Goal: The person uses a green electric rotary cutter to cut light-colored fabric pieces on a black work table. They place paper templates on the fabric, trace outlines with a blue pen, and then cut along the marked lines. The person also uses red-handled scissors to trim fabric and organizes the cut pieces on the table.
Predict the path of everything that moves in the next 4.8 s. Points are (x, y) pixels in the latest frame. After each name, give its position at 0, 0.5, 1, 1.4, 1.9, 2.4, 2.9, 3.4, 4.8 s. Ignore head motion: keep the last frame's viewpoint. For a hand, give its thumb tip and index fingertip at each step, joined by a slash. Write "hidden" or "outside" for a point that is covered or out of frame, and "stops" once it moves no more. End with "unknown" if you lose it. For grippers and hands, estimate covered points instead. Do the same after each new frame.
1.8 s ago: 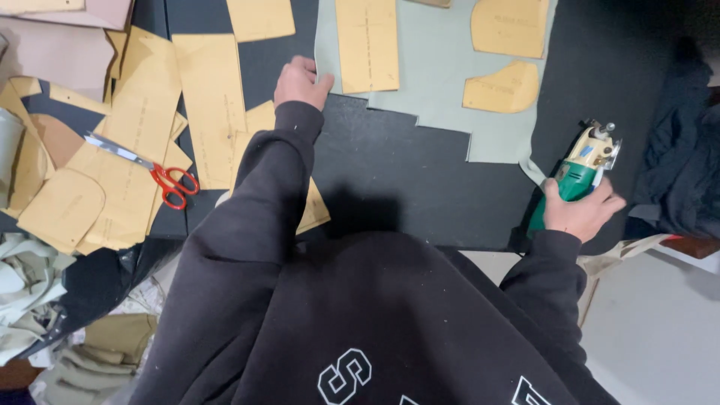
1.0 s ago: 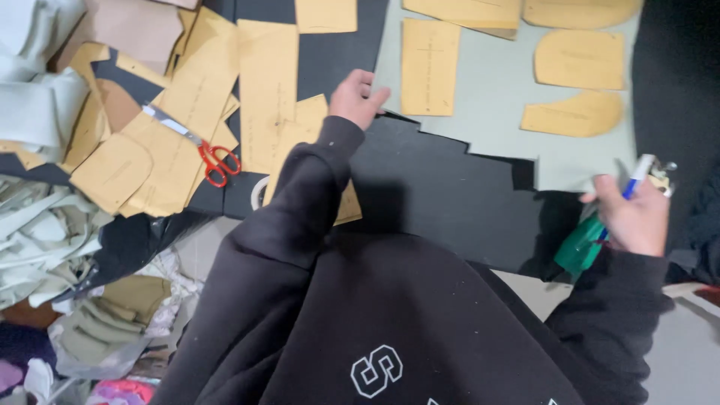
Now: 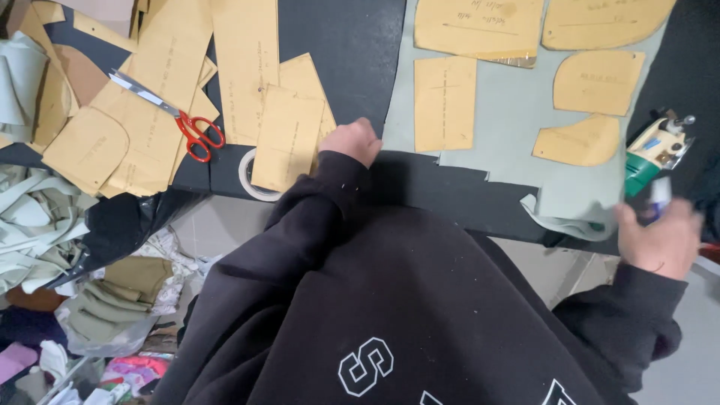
blue and white pen: (657, 202) (488, 117) (479, 116) (477, 116) (552, 133) (498, 136) (492, 133) (492, 132) (428, 101)
large pale green fabric sheet: (512, 113) (533, 101) stops
left hand: (380, 139)/(371, 137) (405, 125)/(400, 118) (396, 124)/(392, 117) (396, 129)/(391, 123) (398, 132)/(390, 126) (399, 135)/(389, 130) (397, 135)/(387, 129) (397, 135)/(388, 129) (451, 161)/(452, 133)
right hand: (613, 209)/(635, 211) (459, 125)/(469, 120) (452, 124)/(461, 117) (450, 126)/(464, 119) (533, 132)/(528, 132) (476, 170)/(521, 97) (473, 168)/(512, 94) (474, 168)/(512, 93) (425, 113)/(421, 110)

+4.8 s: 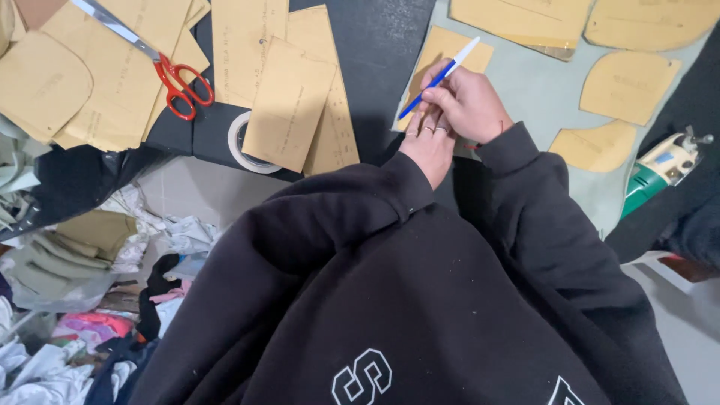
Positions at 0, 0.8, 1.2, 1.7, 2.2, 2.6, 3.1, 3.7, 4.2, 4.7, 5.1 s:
blue and white pen: (438, 79) (507, 50) (524, 59) (517, 89) (461, 182) (494, 117) (550, 127) (539, 124) (537, 127) (534, 126) (588, 138)
rectangular yellow paper template: (443, 73) (443, 73) (443, 73) (443, 73) (443, 73) (449, 92) (510, 113) (500, 112) (497, 113) (490, 112) (486, 111)
left hand: (448, 147)/(454, 116) (446, 102)/(462, 70) (437, 109)/(463, 57) (440, 138)/(467, 64) (441, 122)/(471, 61) (448, 143)/(455, 60) (430, 103)/(446, 67) (479, 135)/(502, 110) (480, 141)/(509, 108) (478, 142)/(509, 107) (477, 146)/(508, 106)
right hand: (431, 91)/(427, 88) (485, 39)/(491, 31) (505, 46)/(508, 41) (514, 75)/(518, 63) (465, 164)/(469, 159) (484, 112)/(481, 103) (530, 129)/(536, 125) (518, 129)/(532, 122) (520, 128)/(535, 121) (518, 128)/(534, 120) (616, 127)/(594, 129)

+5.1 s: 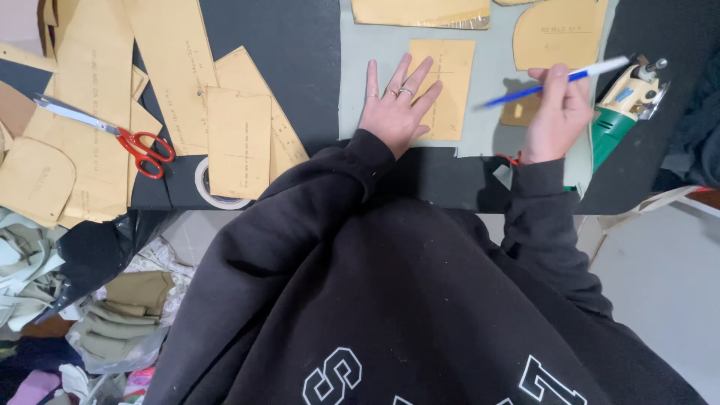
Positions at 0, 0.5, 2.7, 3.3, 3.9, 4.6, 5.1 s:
green electric rotary cutter: (618, 116) (618, 116) (618, 116) (618, 116) (598, 119) (454, 293) (355, 231)
blue and white pen: (548, 84) (475, 43) outside (524, 103) (483, 129) stops
rectangular yellow paper template: (439, 90) (439, 90) (439, 90) (437, 78) (207, 167) (177, 189) (177, 189)
left hand: (426, 131)/(439, 83) (432, 133)/(447, 73) outside (414, 82)/(397, 47) (197, 173)/(161, 153) (328, 176)/(336, 158) (320, 186)/(323, 165)
right hand: (554, 70)/(534, 78) (466, 42)/(466, 36) (429, 2)/outside (542, 95)/(554, 87) (562, 129)/(618, 120) (439, 301)/(443, 275) (338, 237)/(349, 227)

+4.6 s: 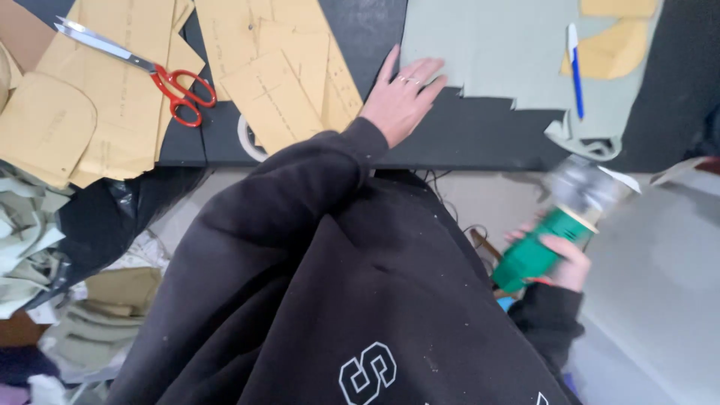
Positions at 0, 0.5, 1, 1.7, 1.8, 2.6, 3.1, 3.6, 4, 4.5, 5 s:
green electric rotary cutter: (559, 231) (460, 162) (469, 141) (475, 88) (476, 77) (481, 31) outside outside outside outside (536, 35)
small rectangular pale green fabric piece: hidden hidden hidden hidden hidden hidden (418, 8) (418, 8) (418, 8) (409, 18) (388, 21)
left hand: (425, 106)/(441, 80) (417, 115)/(430, 85) (416, 109)/(427, 84) (412, 103)/(422, 78) (412, 103)/(422, 78) (412, 92)/(418, 67) (410, 76)/(416, 60) (413, 70)/(419, 55) (411, 72)/(417, 57) (405, 80)/(412, 66) (377, 56)/(359, 34)
right hand: (548, 238)/(541, 216) (441, 168)/(449, 159) (449, 151)/(454, 145) (454, 95)/(457, 97) (454, 87)/(457, 90) (458, 38)/(459, 43) (551, 20)/outside outside outside outside (522, 63)/(516, 44)

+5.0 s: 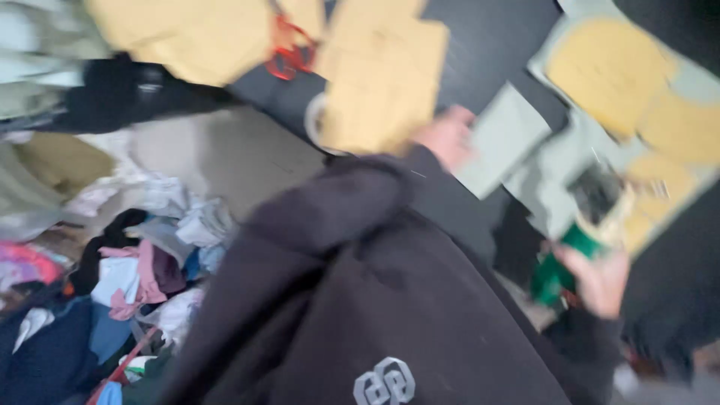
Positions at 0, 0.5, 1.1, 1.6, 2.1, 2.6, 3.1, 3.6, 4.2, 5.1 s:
green electric rotary cutter: (583, 239) (566, 230) (512, 233) (534, 287) (510, 296) (505, 267) (517, 254) (534, 236) (550, 217) (567, 183)
small rectangular pale green fabric piece: (499, 139) (457, 114) (391, 83) (548, 139) (534, 170) (548, 168) (550, 160) (552, 155) (550, 151) (529, 146)
left hand: (470, 152)/(469, 124) (443, 107)/(435, 74) (364, 122)/(385, 82) (531, 184)/(551, 154) (512, 193)/(523, 176) (516, 205)/(567, 133) (516, 200)/(568, 125) (517, 194)/(568, 118) (515, 192)/(565, 116) (505, 174)/(559, 122)
right hand: (564, 252)/(568, 235) (544, 234)/(547, 227) (491, 242)/(502, 223) (509, 290)/(527, 277) (491, 306)/(501, 295) (483, 274)/(494, 270) (494, 258)/(510, 250) (510, 240)/(523, 234) (529, 220)/(539, 213) (546, 189)/(547, 186)

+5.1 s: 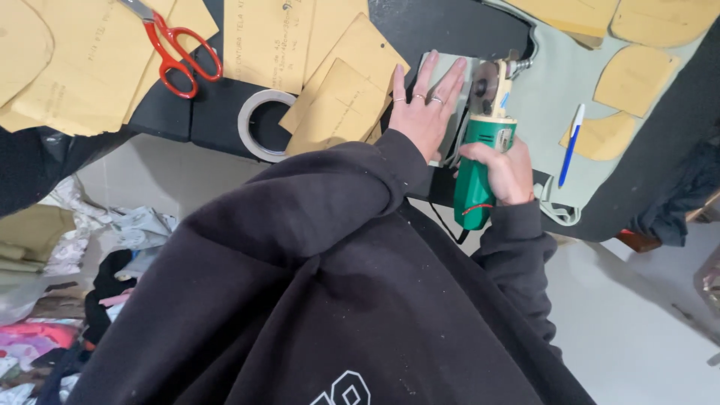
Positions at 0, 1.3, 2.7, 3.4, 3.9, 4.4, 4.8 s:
green electric rotary cutter: (487, 137) (638, 162) hidden hidden hidden (635, 217) (606, 213)
small rectangular pale green fabric piece: (448, 101) (422, 103) (347, 53) outside outside outside hidden
left hand: (434, 140)/(462, 72) (416, 64)/(417, 40) outside (35, 45)/outside (122, 176)/(125, 168) (344, 181)/(350, 172) (486, 147)/(470, 116)
right hand: (469, 150)/(471, 145) (597, 173)/(647, 176) (301, 74)/(304, 46) (88, 27)/outside outside (523, 187)/(537, 176) (571, 219)/(616, 218)

